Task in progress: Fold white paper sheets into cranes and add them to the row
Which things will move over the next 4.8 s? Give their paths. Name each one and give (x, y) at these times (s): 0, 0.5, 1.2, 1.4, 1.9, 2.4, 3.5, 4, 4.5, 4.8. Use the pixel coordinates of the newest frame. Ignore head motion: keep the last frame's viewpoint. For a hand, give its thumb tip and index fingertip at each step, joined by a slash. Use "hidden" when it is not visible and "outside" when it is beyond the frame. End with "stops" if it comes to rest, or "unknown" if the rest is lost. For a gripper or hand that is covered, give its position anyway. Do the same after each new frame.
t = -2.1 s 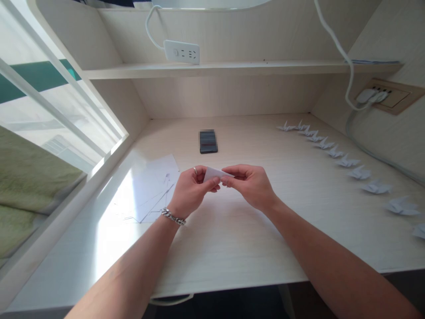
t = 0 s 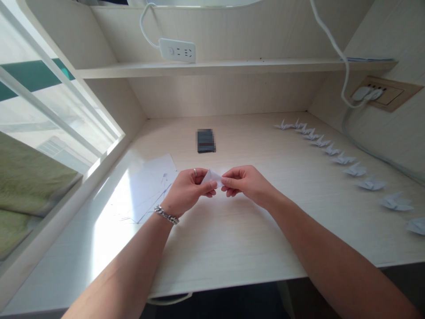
folded white origami paper: (212, 178) (213, 182) (215, 186) (215, 186) (209, 177) (215, 185) (215, 185) (210, 180) (218, 188) (213, 182)
left hand: (222, 184)/(218, 184) (220, 181)/(216, 188) (219, 178)/(217, 183) (220, 177)/(217, 182) (209, 169)/(205, 174) (217, 175)/(213, 179) (218, 173)/(215, 179) (209, 167)/(206, 173) (222, 177)/(218, 181) (212, 170)/(208, 175)
right hand: (219, 179)/(221, 184) (218, 180)/(222, 187) (217, 179)/(220, 186) (216, 179)/(220, 185) (227, 170)/(230, 179) (220, 178)/(222, 183) (219, 178)/(222, 184) (223, 172)/(226, 179) (221, 181)/(222, 186) (226, 183)/(228, 186)

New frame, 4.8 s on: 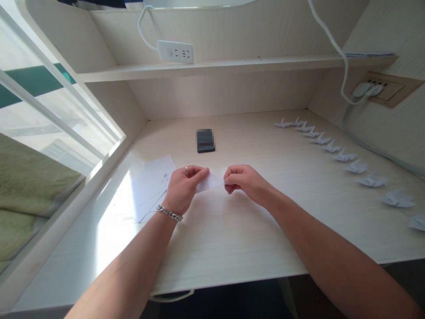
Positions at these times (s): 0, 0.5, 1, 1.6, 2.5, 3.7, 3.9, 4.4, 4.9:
folded white origami paper: (212, 182) (212, 181) (219, 191) (224, 188) (217, 182) (210, 173) stops
left hand: (211, 169)/(207, 174) (211, 169)/(207, 174) (218, 182)/(218, 186) (215, 189)/(222, 187) (213, 175)/(211, 181) (220, 177)/(215, 177) (217, 179)/(213, 176) (218, 178)/(215, 169) (217, 179)/(215, 165)
right hand: (225, 182)/(227, 185) (224, 176)/(224, 179) (224, 175)/(225, 181) (229, 174)/(230, 179) (233, 173)/(233, 177) (220, 177)/(215, 176) (218, 178)/(215, 178) (217, 178)/(216, 175) (217, 179)/(217, 174)

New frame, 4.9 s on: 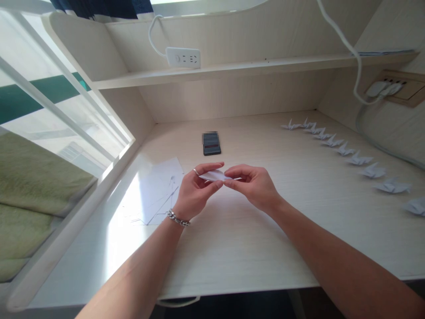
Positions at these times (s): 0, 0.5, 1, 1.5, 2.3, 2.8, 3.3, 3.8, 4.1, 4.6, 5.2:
folded white origami paper: (215, 176) (213, 175) (218, 178) (228, 177) (234, 184) (226, 175) (225, 174) (227, 179) (227, 180) (228, 182) (228, 185)
left hand: (225, 183)/(222, 168) (224, 182)/(221, 166) (224, 182)/(220, 165) (227, 189)/(226, 161) (227, 182)/(226, 180) (220, 172)/(218, 174) (227, 180)/(221, 173) (226, 179)/(224, 171) (226, 180)/(225, 172) (225, 179)/(225, 173) (228, 181)/(222, 171)
right hand: (224, 182)/(225, 177) (224, 180)/(225, 176) (230, 177)/(222, 169) (232, 176)/(226, 174) (230, 181)/(227, 178) (231, 168)/(230, 166) (229, 172)/(230, 164) (229, 173)/(224, 165) (228, 173)/(224, 167) (227, 174)/(224, 170) (226, 174)/(225, 174)

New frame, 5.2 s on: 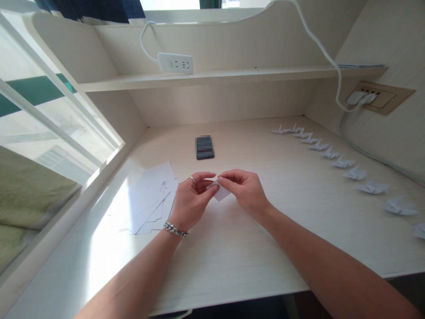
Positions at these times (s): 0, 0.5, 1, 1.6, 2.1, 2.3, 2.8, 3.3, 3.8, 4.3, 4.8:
folded white origami paper: (221, 191) (223, 193) (223, 183) (225, 180) (223, 184) (223, 184) (224, 183) (223, 185) (223, 185) (220, 182) (214, 174)
left hand: (221, 187)/(215, 176) (222, 187)/(216, 176) (227, 194)/(221, 185) (230, 191)/(225, 193) (222, 185)/(216, 191) (222, 184)/(219, 189) (212, 175)/(216, 183) (225, 188)/(216, 197) (228, 193)/(220, 198) (225, 189)/(219, 195) (219, 182)/(217, 186)
right hand: (219, 179)/(218, 180) (218, 182)/(220, 183) (223, 174)/(225, 177) (226, 170)/(228, 173) (222, 174)/(224, 176) (222, 174)/(224, 176) (224, 173)/(226, 175) (222, 175)/(225, 177) (222, 175)/(226, 174) (219, 180)/(223, 175) (216, 186)/(221, 172)

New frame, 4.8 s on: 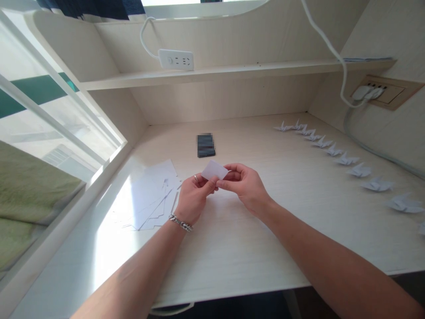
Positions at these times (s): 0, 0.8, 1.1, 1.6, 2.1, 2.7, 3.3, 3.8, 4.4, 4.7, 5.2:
folded white origami paper: (214, 171) (216, 172) (215, 172) (218, 172) (216, 173) (219, 173) (216, 181) stops
left hand: (219, 179)/(217, 183) (223, 179)/(218, 184) (221, 178)/(217, 182) (227, 184)/(223, 180) (220, 178)/(217, 184) (215, 173)/(216, 182) (218, 182)/(214, 180) (216, 177)/(214, 181) (215, 175)/(211, 179) (213, 174)/(211, 176) (217, 181)/(213, 179)
right hand: (217, 184)/(222, 170) (229, 168)/(237, 163) (228, 167)/(233, 166) (221, 172)/(224, 177) (226, 167)/(227, 172) (219, 175)/(226, 180) (219, 181)/(221, 181) (222, 174)/(222, 177) (221, 170)/(219, 183) (215, 181)/(218, 188) (219, 179)/(219, 177)

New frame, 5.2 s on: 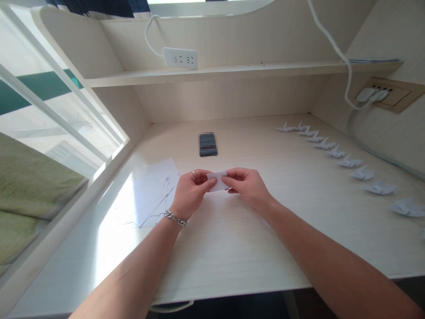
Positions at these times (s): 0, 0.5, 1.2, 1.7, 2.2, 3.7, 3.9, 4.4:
right hand: (221, 178)/(221, 176) (221, 177)/(221, 174) (221, 185)/(222, 179) (219, 184)/(220, 183) (219, 183)/(224, 186) (221, 182)/(223, 180) (224, 180)/(226, 179) (219, 183)/(222, 185)

